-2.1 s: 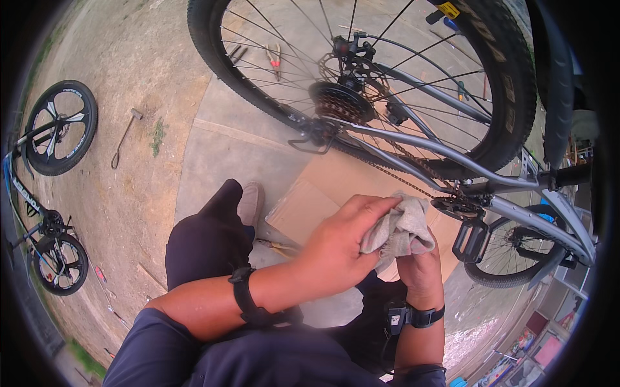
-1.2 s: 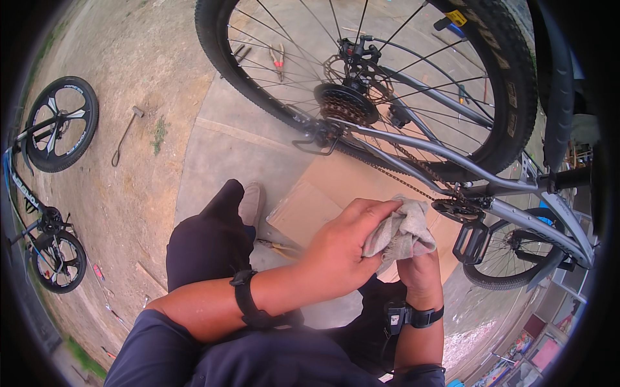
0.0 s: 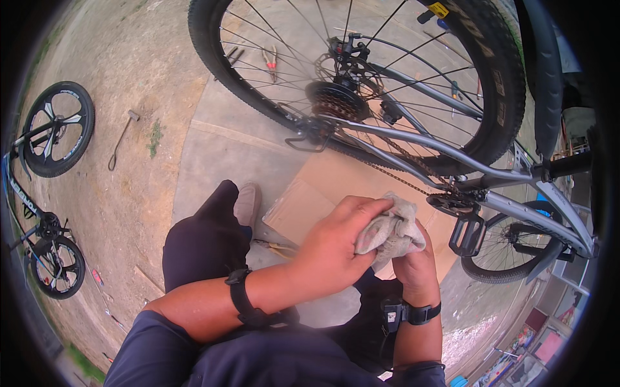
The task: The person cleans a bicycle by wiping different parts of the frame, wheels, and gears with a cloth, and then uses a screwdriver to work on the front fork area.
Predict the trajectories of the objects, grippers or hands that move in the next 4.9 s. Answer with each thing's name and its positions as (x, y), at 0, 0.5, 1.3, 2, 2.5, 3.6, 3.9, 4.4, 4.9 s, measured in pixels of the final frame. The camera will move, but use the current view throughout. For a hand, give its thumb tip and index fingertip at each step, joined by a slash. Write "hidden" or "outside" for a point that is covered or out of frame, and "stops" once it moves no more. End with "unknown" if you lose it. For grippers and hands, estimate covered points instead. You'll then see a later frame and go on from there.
grey cleaning cloth: (393, 229) (394, 230) (395, 229) (396, 229) (394, 229) (407, 291) (405, 288) (407, 292) (406, 296)
right hand: (402, 238)/(387, 206) (393, 238)/(389, 207) (398, 240)/(389, 208) (397, 238)/(389, 208) (395, 237)/(386, 205) (358, 192)/(375, 140) (348, 186)/(367, 132) (351, 202)/(357, 153) (378, 203)/(386, 167)

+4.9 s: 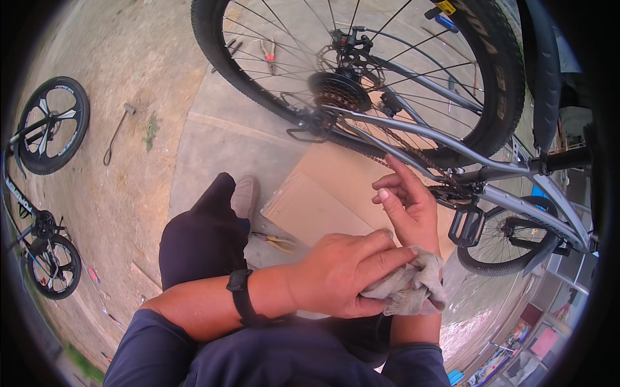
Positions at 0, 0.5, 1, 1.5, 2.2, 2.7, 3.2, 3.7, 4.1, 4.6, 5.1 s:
grey cleaning cloth: (412, 284) (409, 292) (413, 294) (410, 277) (389, 278) (390, 281) (382, 271) (388, 272) (387, 268) (392, 269) (392, 275)
black bicycle pedal with crank: (467, 225) (465, 225) (420, 206) (396, 207) (460, 239) (457, 221) (400, 212) (486, 241) (385, 199) (470, 241) (432, 207)
left hand: (392, 294)/(408, 253) (384, 303)/(411, 262) (390, 304)/(409, 267) (384, 293)/(406, 250) (374, 283)/(391, 248) (372, 285)/(398, 254) (365, 278)/(388, 245) (371, 280)/(393, 249) (372, 279)/(392, 245) (368, 277)/(397, 246) (367, 279)/(396, 250)
right hand: (382, 193)/(389, 158) (487, 213)/(501, 212) (433, 193)/(425, 192) (392, 206)/(393, 211) (468, 240)/(465, 244) (465, 225)/(456, 217) (399, 214)/(399, 214) (494, 241)/(487, 237) (388, 204)/(382, 202) (476, 241)/(473, 242) (440, 212)/(432, 206)

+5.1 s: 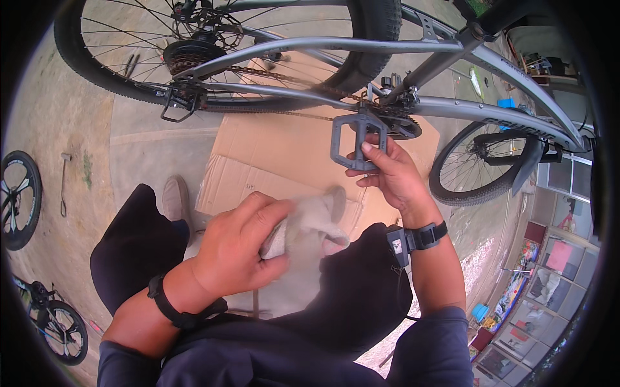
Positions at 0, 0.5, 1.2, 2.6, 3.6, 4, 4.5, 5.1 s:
grey cleaning cloth: (305, 237) (292, 206) (289, 199) (443, 77) (457, 95) (422, 81) (426, 97) (459, 124)
left hand: (279, 250)/(292, 204) (271, 236)/(263, 180) (286, 244)/(267, 161) (262, 216)/(262, 170) (264, 224)/(271, 181) (268, 222)/(274, 181) (268, 225)/(274, 185) (263, 221)/(270, 182)
right hand: (367, 143)/(359, 140) (325, 198)/(320, 177) (291, 196)/(290, 159) (448, 100)/(443, 72) (460, 99)/(470, 86) (435, 96)/(426, 78) (437, 108)/(429, 90) (469, 140)/(469, 127)

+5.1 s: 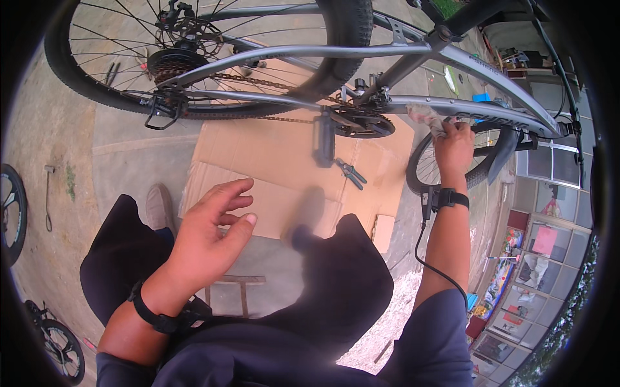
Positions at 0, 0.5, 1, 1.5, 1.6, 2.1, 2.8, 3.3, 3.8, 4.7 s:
grey cleaning cloth: (431, 119) (398, 111) (407, 110) (442, 101) (414, 102) (457, 98) (396, 94) (403, 99) (333, 210) (359, 63)
left hand: (247, 220)/(251, 183) (249, 220)/(253, 185) (252, 221)/(256, 187) (251, 219)/(255, 187) (250, 219)/(255, 187) (251, 218)/(254, 186) (253, 218)/(258, 188) (255, 218)/(258, 186) (304, 251)/(293, 174) (365, 71)/(355, 60)
right hand: (441, 133)/(441, 120) (409, 136)/(405, 122) (421, 129)/(417, 108) (442, 108)/(448, 94) (418, 109)/(417, 94) (459, 105)/(459, 91) (395, 94)/(396, 83) (410, 104)/(409, 91) (362, 220)/(351, 185) (376, 237)/(406, 185)

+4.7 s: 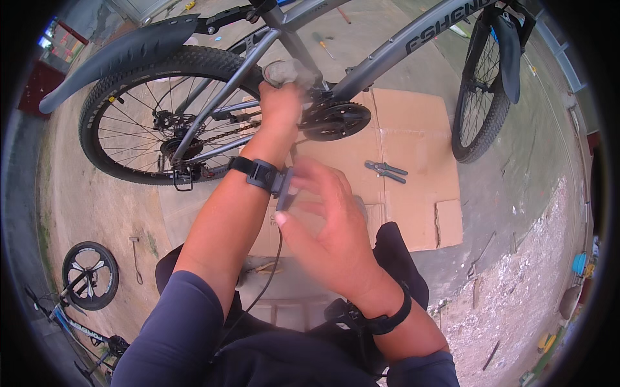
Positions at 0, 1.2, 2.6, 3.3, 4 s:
grey cleaning cloth: (288, 75) (243, 195) (239, 205) (369, 160) (352, 148)
left hand: (294, 78)/(286, 74) (243, 192)/(246, 163) (239, 216)/(228, 192) (221, 229)/(220, 200) (212, 226)/(213, 203)
right hand: (283, 218)/(299, 158) (257, 229)/(262, 170) (246, 226)/(255, 194) (364, 153)/(376, 148) (342, 145)/(353, 142)

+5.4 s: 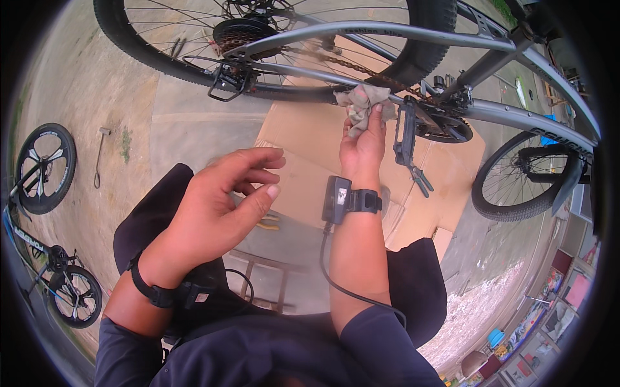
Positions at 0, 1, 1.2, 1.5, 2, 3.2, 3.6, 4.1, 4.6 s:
grey cleaning cloth: (364, 104) (279, 89) (295, 102) (323, 50) (261, 56) (182, 134) (115, 8) (134, 25) (139, 31)
left hand: (270, 191)/(278, 155) (214, 217)/(224, 173) (209, 218)/(217, 172) (196, 224)/(201, 178) (193, 226)/(196, 179) (176, 149)/(166, 99) (127, 16)/outside (135, 30)/(122, 23) (132, 33)/(124, 31)
right hand: (375, 106)/(375, 101) (282, 75)/(288, 76) (294, 90)/(298, 88) (327, 71)/(320, 29) (286, 63)/(251, 47) (194, 174)/(195, 95) (305, 153)/(341, 87) (347, 156)/(371, 107) (332, 144)/(355, 96)

